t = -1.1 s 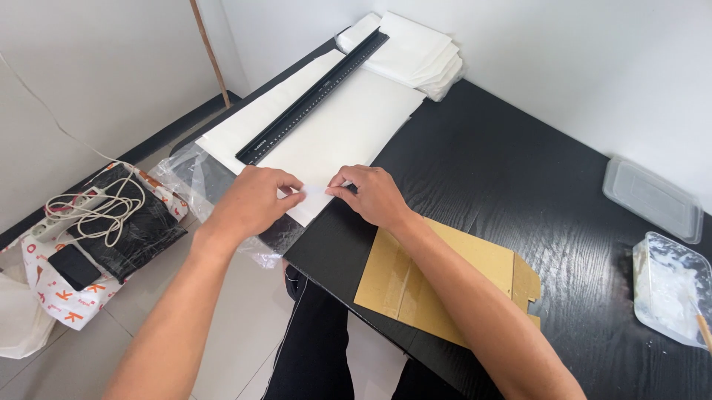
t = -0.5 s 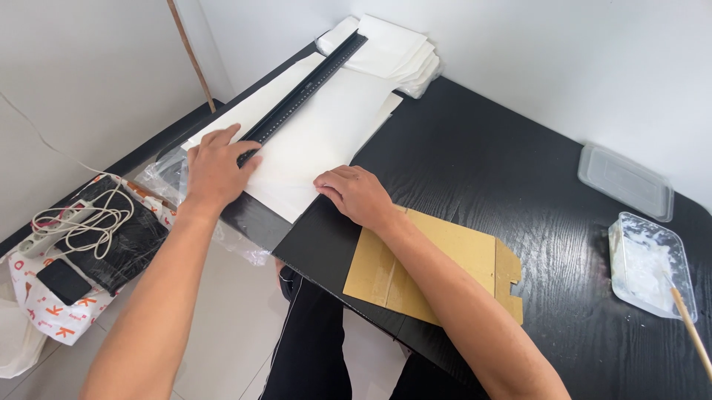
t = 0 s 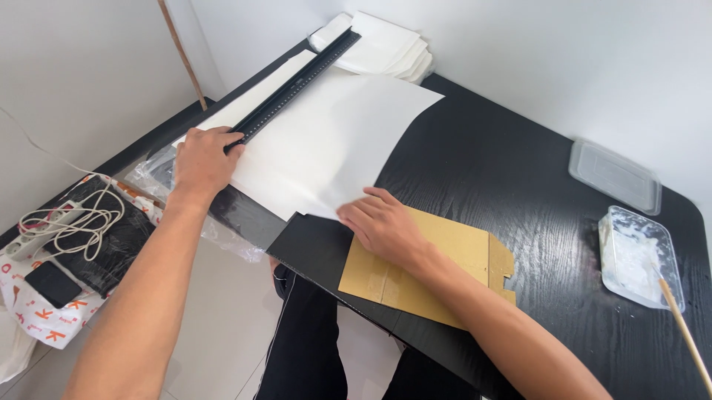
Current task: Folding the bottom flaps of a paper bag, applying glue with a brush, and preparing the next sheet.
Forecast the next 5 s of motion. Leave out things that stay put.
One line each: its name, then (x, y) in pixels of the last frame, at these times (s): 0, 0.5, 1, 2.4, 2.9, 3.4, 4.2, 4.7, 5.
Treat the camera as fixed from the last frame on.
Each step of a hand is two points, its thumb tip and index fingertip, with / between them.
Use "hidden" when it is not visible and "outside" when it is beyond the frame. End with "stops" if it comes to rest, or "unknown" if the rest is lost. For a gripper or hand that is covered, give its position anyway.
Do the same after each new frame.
white paper sheet: (328, 144) (389, 215) (422, 234) (435, 279) (457, 254) stops
brown cardboard template: (434, 267) (434, 267) (509, 363) (453, 171) (451, 228) stops
left hand: (237, 146)/(240, 137) (335, 180)/(337, 167) (411, 246)/(408, 224) (405, 257)/(407, 246) (401, 235)/(396, 235) (399, 229)/(393, 231) (315, 200)/(310, 195) (316, 200)/(316, 200) (384, 239)/(387, 234)
right hand: (340, 220)/(346, 219) (434, 294)/(435, 291) outside/(504, 357) (472, 241)/(473, 176) (552, 331)/(525, 302) (571, 291)/(561, 280) unknown

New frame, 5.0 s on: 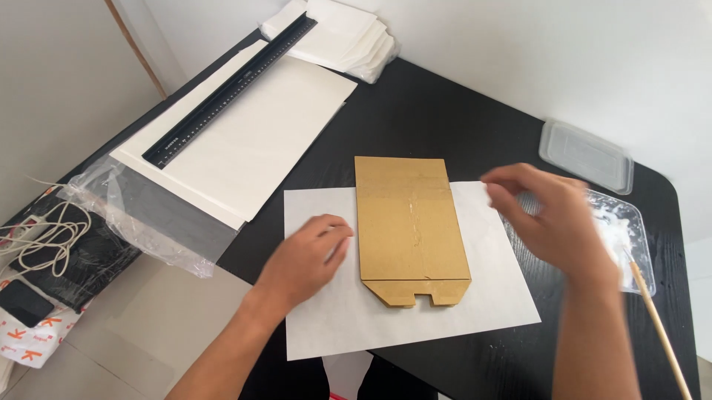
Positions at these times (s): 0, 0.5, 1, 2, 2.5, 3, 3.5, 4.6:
white paper sheet: (400, 264) (400, 264) (406, 249) (404, 252) stops
left hand: (342, 240)/(347, 234) (358, 208)/(363, 203) (356, 218)/(362, 208) (357, 227)/(361, 219) (364, 225)/(367, 215) (361, 226)/(367, 213) (364, 220)/(369, 199) (359, 209)/(367, 194)
right hand: (494, 196)/(490, 189) (477, 238)/(470, 224) (477, 236)/(469, 229) (485, 236)/(468, 231) (491, 241)/(473, 237) (496, 243)/(473, 233) (490, 243)/(473, 231) (481, 240)/(471, 232)

